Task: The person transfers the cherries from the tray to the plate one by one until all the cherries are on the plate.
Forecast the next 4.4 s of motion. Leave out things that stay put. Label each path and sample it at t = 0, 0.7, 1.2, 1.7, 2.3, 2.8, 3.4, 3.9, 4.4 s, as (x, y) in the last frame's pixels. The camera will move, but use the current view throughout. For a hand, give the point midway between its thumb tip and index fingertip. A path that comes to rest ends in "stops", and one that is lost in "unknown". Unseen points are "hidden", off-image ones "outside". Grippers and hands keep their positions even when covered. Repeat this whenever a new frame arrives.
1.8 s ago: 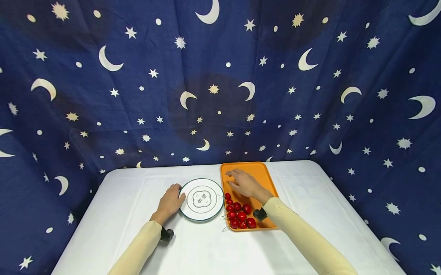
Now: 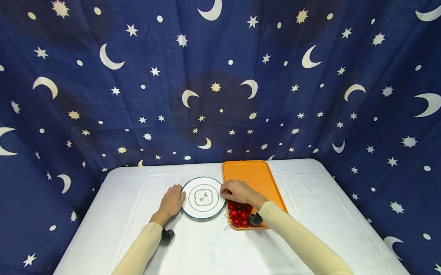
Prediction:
red cherry: (228, 192) (225, 181) (219, 187) (215, 188) stops
right hand: (228, 197) (231, 178) (226, 182) (226, 186) (231, 181) (233, 186) (232, 210) (232, 215) (234, 217)

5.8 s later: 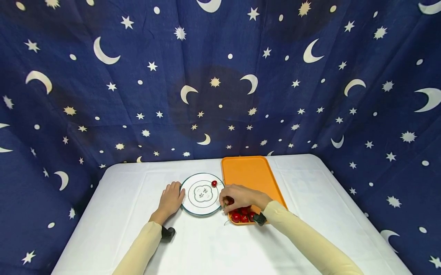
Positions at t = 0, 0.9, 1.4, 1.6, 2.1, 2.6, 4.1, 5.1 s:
red cherry: (231, 202) (230, 198) (224, 189) (221, 180) (219, 175) (215, 178) (212, 185) (212, 185)
right hand: (231, 212) (233, 199) (230, 183) (230, 175) (227, 170) (224, 172) (232, 180) (229, 198)

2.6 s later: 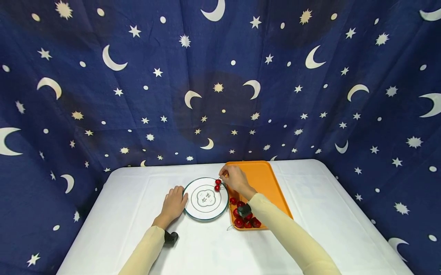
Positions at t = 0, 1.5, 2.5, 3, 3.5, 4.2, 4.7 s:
right hand: (227, 177) (235, 184) (232, 202) (234, 208) (235, 210) (237, 216) (237, 220)

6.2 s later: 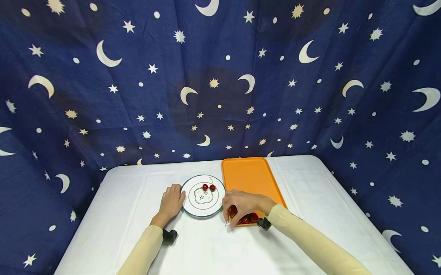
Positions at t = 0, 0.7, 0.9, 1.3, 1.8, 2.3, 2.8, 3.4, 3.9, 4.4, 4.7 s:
red cherry: (236, 218) (236, 217) (236, 215) (235, 214) (234, 212) (234, 210) (234, 209) (234, 208) hidden hidden hidden
right hand: (236, 226) (236, 223) (235, 222) (234, 216) (233, 212) (233, 209) (232, 209) (233, 207) (234, 208) (234, 207) (233, 203)

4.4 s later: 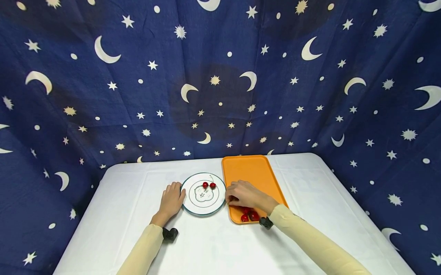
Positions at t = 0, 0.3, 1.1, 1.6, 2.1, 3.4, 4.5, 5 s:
red cherry: hidden hidden (226, 189) (218, 183) (212, 180) stops
red cherry: hidden hidden (229, 192) (221, 186) (219, 186) stops
red cherry: hidden hidden hidden (230, 193) (230, 193) (230, 193) (231, 189) (235, 180)
right hand: (235, 205) (234, 202) (229, 186) (225, 181) (227, 182) (234, 179) (236, 187) (239, 182)

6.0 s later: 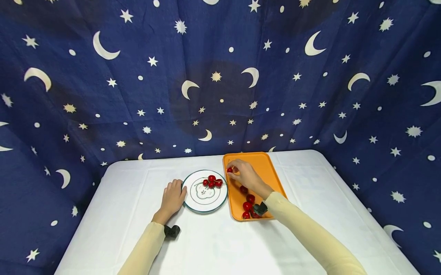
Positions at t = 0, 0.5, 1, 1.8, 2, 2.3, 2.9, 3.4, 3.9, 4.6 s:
red cherry: (230, 170) (223, 172) (219, 175) (219, 178) stops
right hand: (234, 172) (229, 174) (225, 177) (223, 178) (224, 179) (225, 177) (240, 167) (249, 175) (255, 186) (256, 186)

